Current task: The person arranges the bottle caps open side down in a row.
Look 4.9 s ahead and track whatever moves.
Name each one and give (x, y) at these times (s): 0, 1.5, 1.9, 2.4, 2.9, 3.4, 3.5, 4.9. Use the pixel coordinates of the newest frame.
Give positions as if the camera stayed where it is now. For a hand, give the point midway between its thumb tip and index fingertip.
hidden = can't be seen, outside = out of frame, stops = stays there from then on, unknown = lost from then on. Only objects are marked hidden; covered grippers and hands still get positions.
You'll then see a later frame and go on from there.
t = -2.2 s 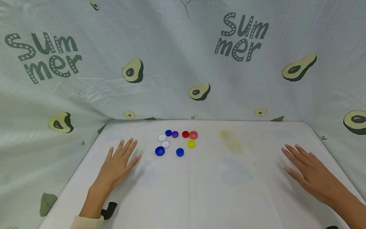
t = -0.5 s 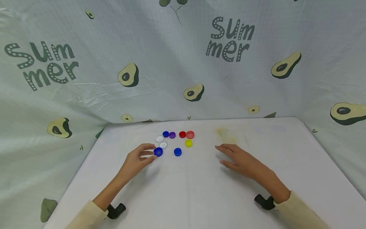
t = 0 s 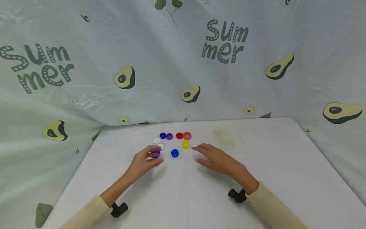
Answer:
blue bottle cap: (175, 153) (176, 153) (176, 154) (179, 151) (183, 148) (192, 145) (193, 145) (209, 131)
left hand: (160, 155) (172, 154) (172, 153) (175, 151) (179, 148) (187, 145) (188, 145) (203, 132)
right hand: (192, 156) (176, 153) (176, 153) (178, 151) (183, 149) (191, 146) (193, 146) (209, 131)

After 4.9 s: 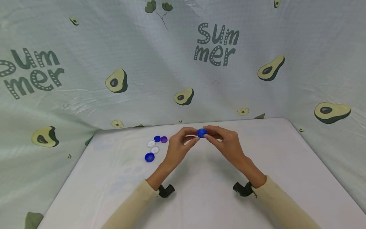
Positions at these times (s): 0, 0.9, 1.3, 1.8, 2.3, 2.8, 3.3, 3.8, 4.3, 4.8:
left hand: (196, 135) (198, 136) (197, 134) (197, 130) (200, 129) (200, 128) (201, 133) (202, 135) (202, 133) (179, 140)

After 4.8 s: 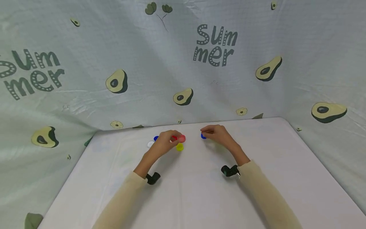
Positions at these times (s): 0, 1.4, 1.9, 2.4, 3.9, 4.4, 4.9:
yellow bottle cap: (180, 147) (179, 147) (179, 147) (181, 147) (188, 139) (191, 138) (191, 137)
left hand: (179, 140) (176, 148) (176, 148) (179, 147) (185, 140) stops
right hand: (200, 133) (181, 146) (179, 147) (182, 147) (188, 140) (192, 140) (192, 139)

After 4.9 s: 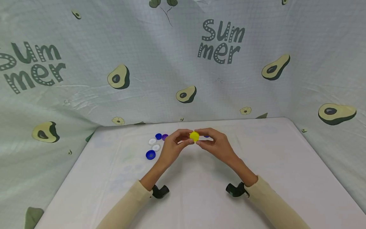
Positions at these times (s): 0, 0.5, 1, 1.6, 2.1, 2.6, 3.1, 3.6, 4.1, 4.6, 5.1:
yellow bottle cap: (194, 137) (194, 138) (200, 139) (212, 138) (218, 135) (218, 132) (217, 132) (215, 130) stops
left hand: (190, 137) (191, 139) (197, 140) (208, 138) (215, 136) (215, 133) (214, 132) (213, 131) stops
right hand: (195, 138) (194, 141) (200, 141) (211, 139) (216, 137) (217, 133) (215, 134) (213, 132) stops

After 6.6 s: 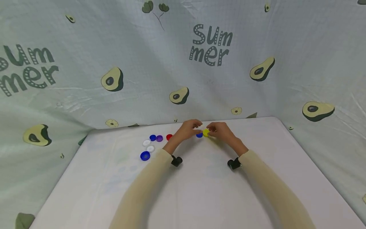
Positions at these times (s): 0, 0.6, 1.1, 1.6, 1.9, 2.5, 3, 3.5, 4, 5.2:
pink bottle cap: (176, 136) (176, 136) (176, 136) (178, 136) (178, 136) (177, 138) (177, 135) (177, 139) (182, 143) (207, 147)
left hand: (199, 128) (174, 132) (172, 134) (175, 135) (177, 137) (174, 138) (174, 135) (175, 139) (180, 144) (205, 148)
right hand: (206, 131) (189, 136) (178, 136) (177, 138) (177, 137) (176, 138) (177, 136) (178, 140) (183, 146) (207, 149)

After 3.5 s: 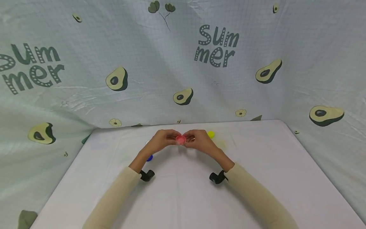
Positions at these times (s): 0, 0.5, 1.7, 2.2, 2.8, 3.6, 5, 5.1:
pink bottle cap: (181, 140) (186, 145) (211, 149) (225, 145) (226, 140) (222, 130) stops
left hand: (178, 140) (183, 145) (209, 150) (222, 145) (224, 141) (219, 131) stops
right hand: (181, 141) (186, 147) (211, 151) (226, 148) (228, 140) (222, 132) (221, 129) (221, 129)

